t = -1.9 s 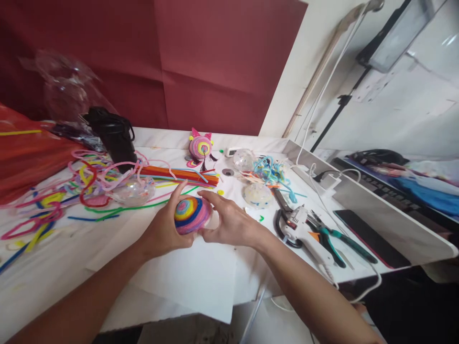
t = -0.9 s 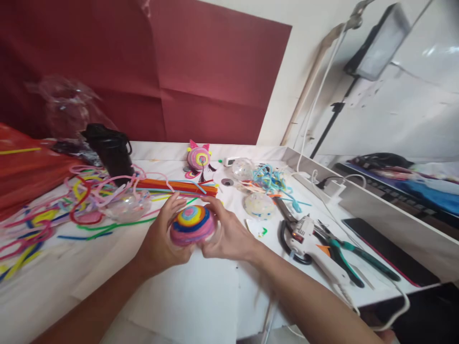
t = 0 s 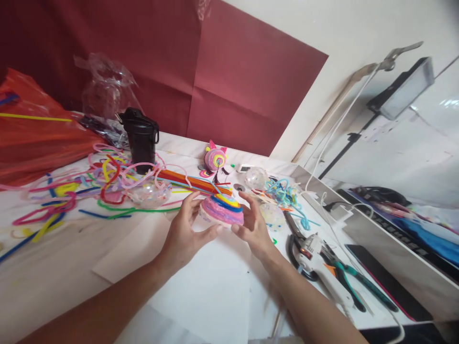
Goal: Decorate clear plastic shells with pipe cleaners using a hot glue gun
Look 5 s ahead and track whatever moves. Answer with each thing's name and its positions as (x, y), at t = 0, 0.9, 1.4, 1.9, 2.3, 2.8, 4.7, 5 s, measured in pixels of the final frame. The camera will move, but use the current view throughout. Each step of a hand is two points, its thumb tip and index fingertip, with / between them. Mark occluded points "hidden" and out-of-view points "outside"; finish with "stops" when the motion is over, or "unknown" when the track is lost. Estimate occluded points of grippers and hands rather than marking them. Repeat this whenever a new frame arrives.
rainbow pipe-cleaner-covered shell: (222, 211) (220, 212) (221, 214) (221, 214) (219, 217) (219, 219) (205, 208) (205, 207)
left hand: (221, 224)/(202, 193) (220, 223)/(203, 196) (221, 227)/(202, 193) (219, 228)/(206, 194) (219, 235)/(208, 193) (215, 241)/(208, 189) (208, 203)/(204, 190) (210, 209)/(201, 189)
right hand: (230, 227)/(239, 195) (223, 230)/(235, 196) (223, 233)/(234, 193) (221, 235)/(235, 191) (218, 239)/(234, 193) (221, 240)/(240, 196) (292, 196)/(294, 192) (293, 199)/(294, 196)

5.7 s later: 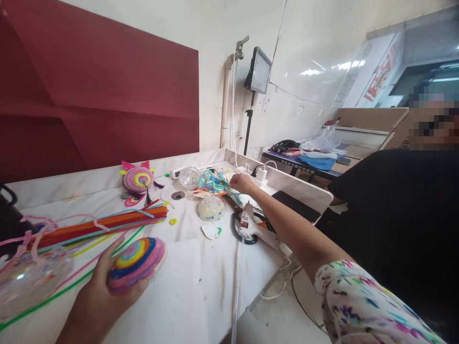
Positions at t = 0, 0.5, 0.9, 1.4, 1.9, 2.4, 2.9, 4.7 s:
rainbow pipe-cleaner-covered shell: (136, 261) (143, 266) (142, 266) (139, 266) (132, 258) (137, 232) (166, 189) hidden
tangle of blue and white pipe cleaners: (214, 183) (214, 181) (213, 181) (205, 181) (183, 191) (184, 200) (191, 206) (182, 216)
right hand: (228, 186)/(229, 183) (232, 187)/(235, 190) (233, 176)/(234, 179) (229, 163)/(230, 164) (201, 186)/(204, 187) (179, 237)/(173, 227) (202, 200)/(198, 200) (235, 199)/(233, 213)

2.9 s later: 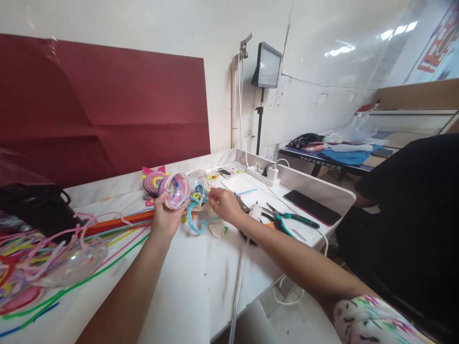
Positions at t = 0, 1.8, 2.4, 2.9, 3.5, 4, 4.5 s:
rainbow pipe-cleaner-covered shell: (175, 191) hidden (138, 247) (132, 249) (134, 252) (137, 248) (141, 251)
tangle of blue and white pipe cleaners: (196, 206) (189, 215) stops
single white pipe cleaner: hidden (211, 206) (143, 234) (169, 236) (175, 234) (174, 241) (168, 265)
right hand: (209, 201)/(205, 200) (226, 201)/(227, 213) (165, 232)/(158, 238) (173, 275)/(180, 277) (172, 279)/(173, 278) (176, 266)/(178, 268) (183, 272)/(182, 275)

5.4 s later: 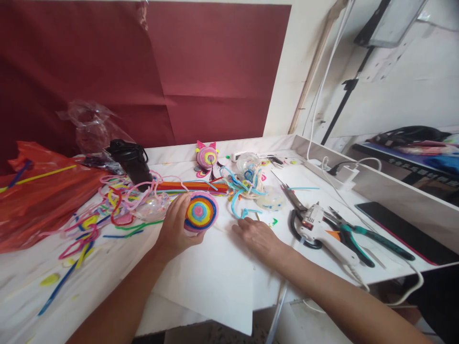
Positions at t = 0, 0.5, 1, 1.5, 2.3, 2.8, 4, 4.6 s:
rainbow pipe-cleaner-covered shell: (200, 212) (199, 212) (200, 211) (198, 211) (193, 208) stops
single white pipe cleaner: (226, 228) (224, 229) (233, 230) (249, 228) stops
left hand: (203, 226)/(192, 197) (201, 225)/(189, 194) (204, 227)/(188, 189) (204, 225)/(185, 188) (200, 218)/(180, 191) (197, 214)/(180, 192) (189, 207)/(188, 194) (189, 203)/(190, 198)
right hand: (243, 233)/(237, 235) (243, 230)/(237, 232) (253, 231)/(248, 233) (264, 267)/(253, 262) (287, 271)/(280, 264) (290, 273)/(281, 267) stops

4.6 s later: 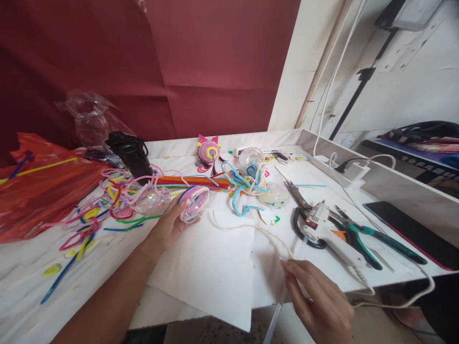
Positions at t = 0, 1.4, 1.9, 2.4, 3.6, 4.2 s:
white hot glue gun: (326, 226) (327, 216) (379, 168) (329, 210) (246, 245) (245, 244)
single white pipe cleaner: (251, 226) (265, 230) stops
left hand: (188, 199)/(189, 194) (202, 200)/(202, 187) unknown
right hand: (291, 271)/(282, 268) (342, 235)/(332, 219) (363, 188)/(365, 176) (320, 233)/(298, 225) (249, 262)/(251, 274) (249, 267)/(243, 268)

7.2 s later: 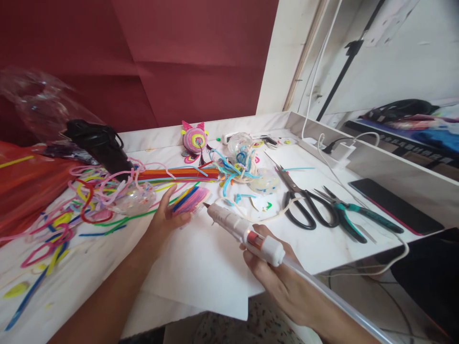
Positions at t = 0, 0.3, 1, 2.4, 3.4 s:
white hot glue gun: (244, 234) (244, 234) (246, 234) (257, 230) (264, 231)
left hand: (192, 210)/(177, 185) (192, 209)/(177, 185) (191, 209)/(178, 184) (187, 213)/(179, 182) (185, 219)/(179, 181)
right hand: (250, 252)/(247, 259) (249, 251)/(250, 259) (251, 250)/(254, 258) (262, 248)/(259, 253) (268, 247)/(262, 249)

